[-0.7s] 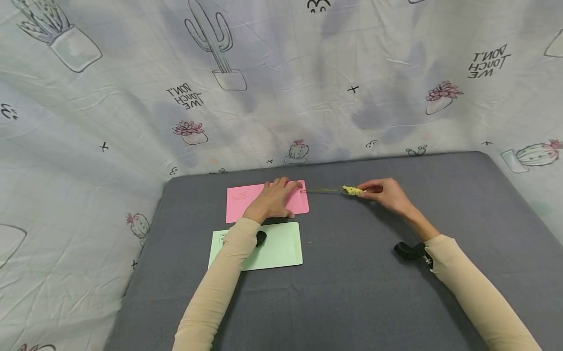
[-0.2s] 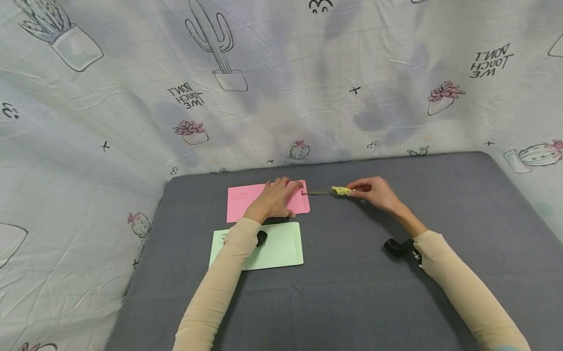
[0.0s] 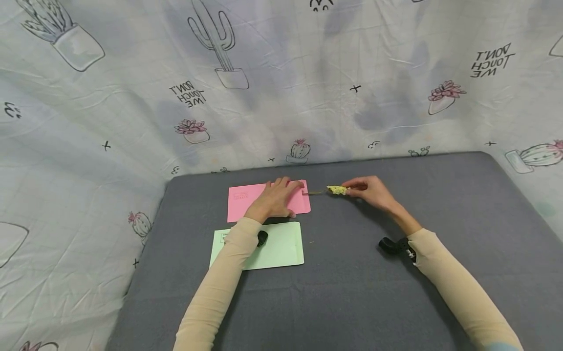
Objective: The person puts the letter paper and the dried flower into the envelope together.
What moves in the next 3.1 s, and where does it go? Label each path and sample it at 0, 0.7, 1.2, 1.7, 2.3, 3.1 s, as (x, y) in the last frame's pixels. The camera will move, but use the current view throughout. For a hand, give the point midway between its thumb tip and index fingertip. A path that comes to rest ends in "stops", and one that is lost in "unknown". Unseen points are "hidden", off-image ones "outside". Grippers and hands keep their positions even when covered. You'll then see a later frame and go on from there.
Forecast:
yellow dried flower with stem: (333, 190) (319, 188) (311, 190) (305, 192) hidden hidden
right hand: (344, 189) (330, 187) (321, 187) (308, 187) (302, 188) (379, 185)

